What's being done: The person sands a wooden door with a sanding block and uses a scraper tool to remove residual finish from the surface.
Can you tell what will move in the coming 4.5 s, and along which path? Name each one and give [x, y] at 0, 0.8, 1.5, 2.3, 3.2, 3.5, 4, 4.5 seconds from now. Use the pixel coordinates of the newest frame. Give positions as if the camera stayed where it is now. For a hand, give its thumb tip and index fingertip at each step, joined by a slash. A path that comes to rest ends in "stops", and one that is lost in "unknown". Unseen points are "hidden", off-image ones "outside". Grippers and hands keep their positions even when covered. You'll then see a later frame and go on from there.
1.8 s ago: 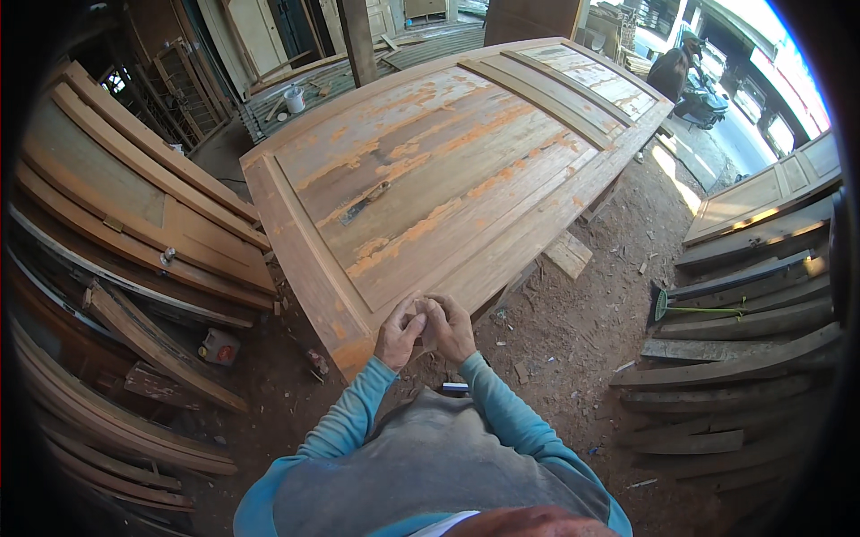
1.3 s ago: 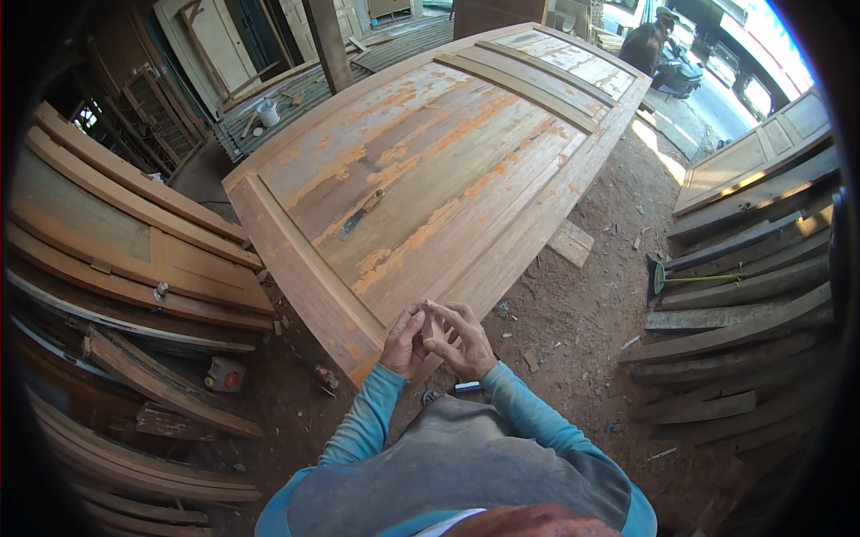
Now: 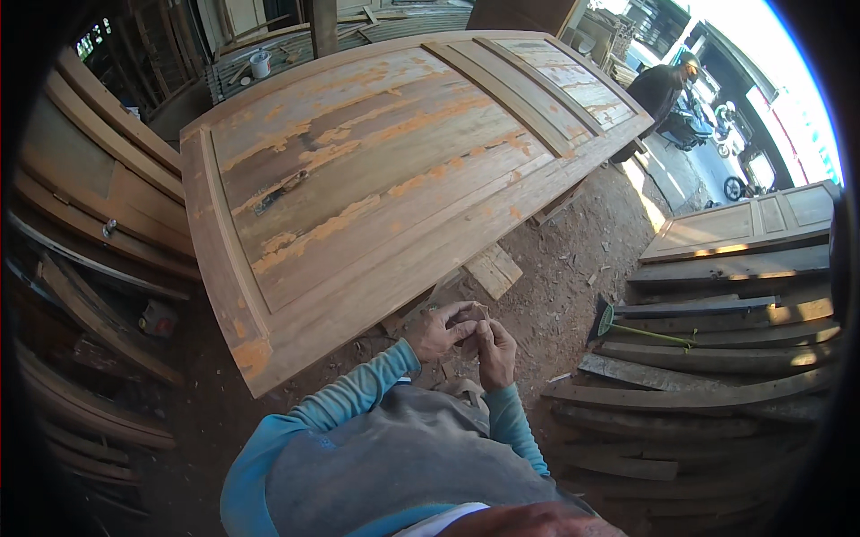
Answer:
folded brown sandpaper block: [472, 332] [625, 318] [596, 255] [545, 191] [544, 171] [547, 151] [523, 134] [476, 88]
left hand: [474, 325]/[475, 308] [376, 200]/[368, 197] [378, 202]/[371, 202] [401, 210]/[387, 206] [398, 210]/[385, 208] [386, 195]/[371, 197] [352, 180]/[337, 182] [351, 183]/[336, 184]
right hand: [485, 323]/[471, 325] [632, 314]/[624, 313] [603, 249]/[595, 252] [545, 187]/[546, 188] [544, 168]/[549, 171] [548, 151]/[551, 150] [519, 136]/[518, 129] [475, 94]/[475, 93]

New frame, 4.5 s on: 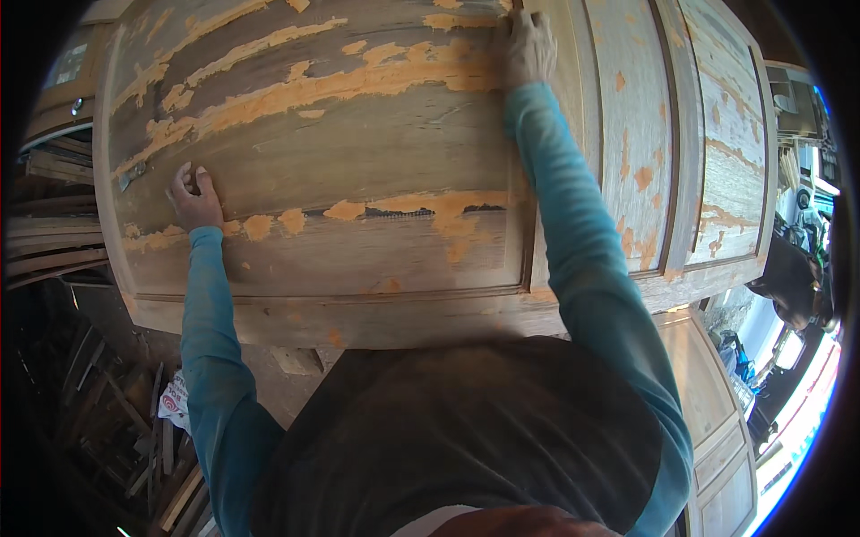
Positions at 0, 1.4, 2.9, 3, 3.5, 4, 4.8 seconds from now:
folded brown sandpaper block: [515, 24] [516, 186] [546, 107] [542, 31] [510, 63] [586, 262] [580, 257]
metal scraper with dark handle: [132, 175] [132, 175] [132, 175] [132, 175] [132, 175] [133, 182] [204, 202]
left hand: [200, 173]/[188, 168] [200, 179]/[187, 175] [211, 168]/[196, 163] [212, 168]/[197, 163] [192, 173]/[172, 168] [159, 156]/[146, 156] [184, 200]/[182, 206]
right hand: [502, 37]/[508, 34] [508, 173]/[514, 163] [524, 105]/[529, 94] [519, 32]/[526, 27] [502, 60]/[511, 56] [581, 257]/[590, 250] [578, 254]/[587, 247]

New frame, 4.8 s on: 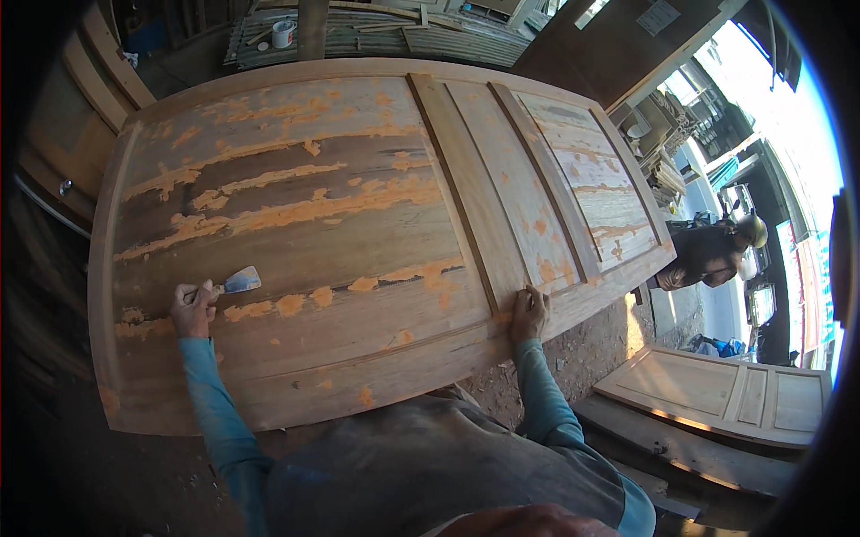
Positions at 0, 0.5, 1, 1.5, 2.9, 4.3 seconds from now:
metal scraper with dark handle: [228, 286] [367, 241] [448, 213] [447, 214] [434, 181] [432, 175]
left hand: [207, 282]/[200, 290] [346, 251]/[341, 241] [430, 218]/[421, 213] [432, 220]/[423, 216] [421, 181]/[413, 176] [423, 183]/[418, 181]

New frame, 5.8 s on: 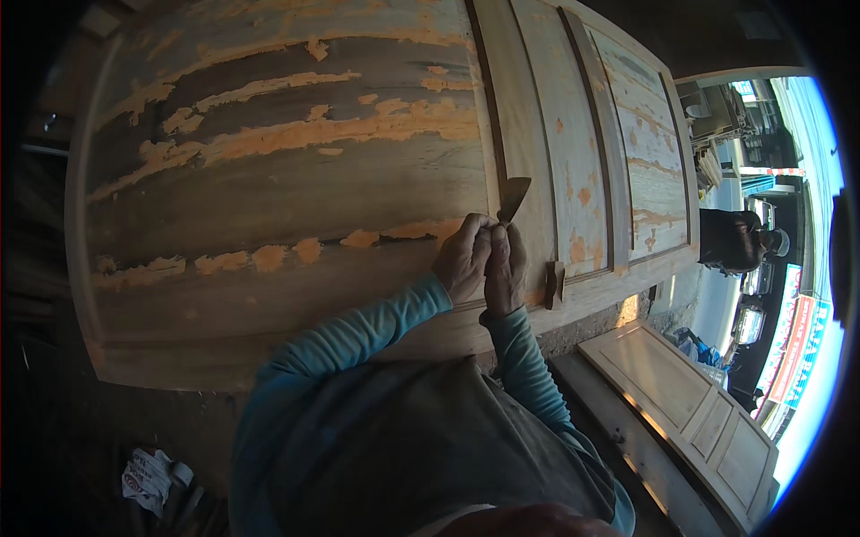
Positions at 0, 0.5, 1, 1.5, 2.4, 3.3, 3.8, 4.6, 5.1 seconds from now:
metal scraper with dark handle: [509, 207] [497, 141] [494, 99] [494, 96] [494, 97] [500, 73] [491, 75] [487, 100] [485, 100]
left hand: [488, 241]/[491, 226] [306, 89]/[298, 81] stops
right hand: [503, 232]/[496, 219] [498, 158]/[493, 156] [490, 114]/[488, 118] [486, 114]/[486, 117] [489, 106]/[488, 108] [501, 83]/[500, 81] [505, 87]/[492, 74] [500, 121]/[492, 101] [490, 118]/[487, 97]

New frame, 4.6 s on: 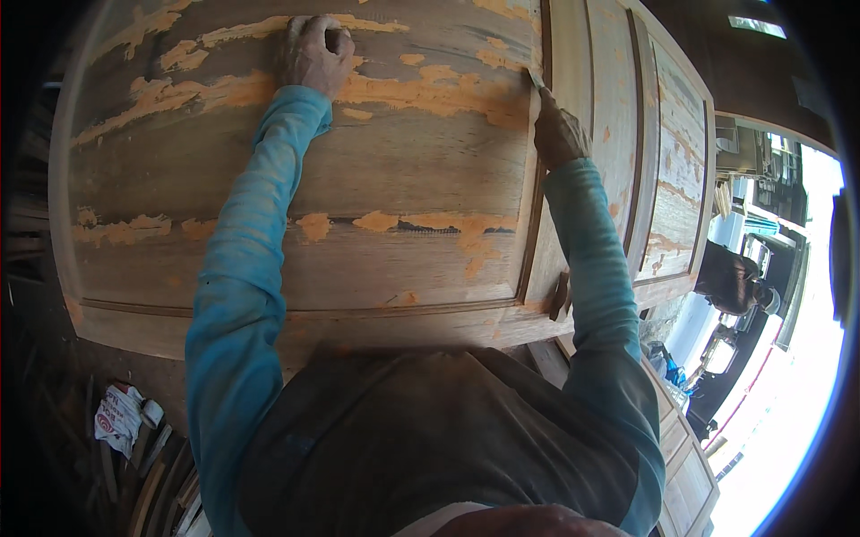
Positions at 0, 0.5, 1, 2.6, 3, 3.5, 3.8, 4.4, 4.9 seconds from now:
metal scraper with dark handle: [539, 85] [536, 84] [541, 81] [547, 89] [549, 58] [551, 37] [548, 95] [542, 179] [544, 184]
right hand: [548, 111]/[543, 87] [538, 105]/[538, 80] [540, 108]/[540, 87] [539, 105]/[537, 112] [544, 72]/[537, 73] [544, 37]/[544, 46] [544, 104]/[542, 111] [538, 197]/[534, 205] [530, 199]/[530, 204]

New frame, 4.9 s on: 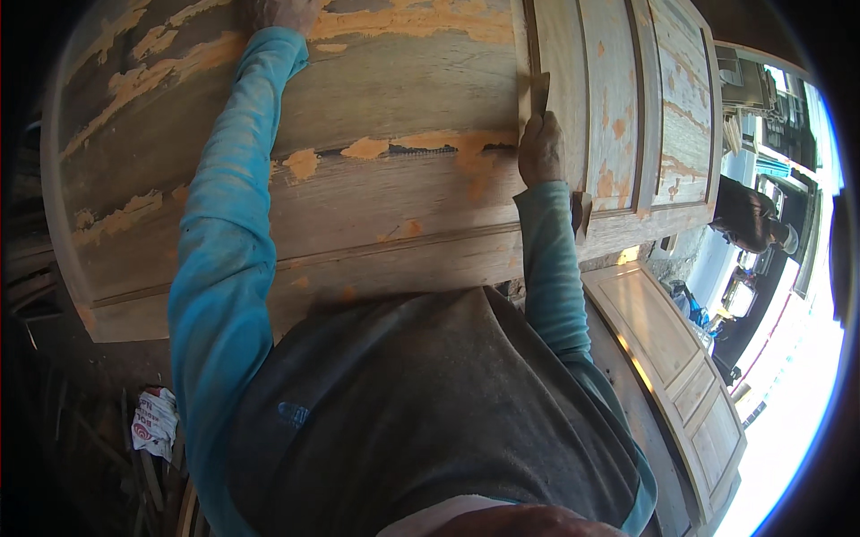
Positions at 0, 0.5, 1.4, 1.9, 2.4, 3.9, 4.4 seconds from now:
metal scraper with dark handle: [540, 101] [543, 91] [534, 142] [551, 169] [521, 175] [518, 108] [531, 104]
right hand: [528, 117]/[529, 124] [530, 99]/[529, 104] [532, 171]/[528, 174] [550, 196]/[550, 175] [523, 206]/[529, 179] [520, 124]/[527, 105] [532, 118]/[529, 111]

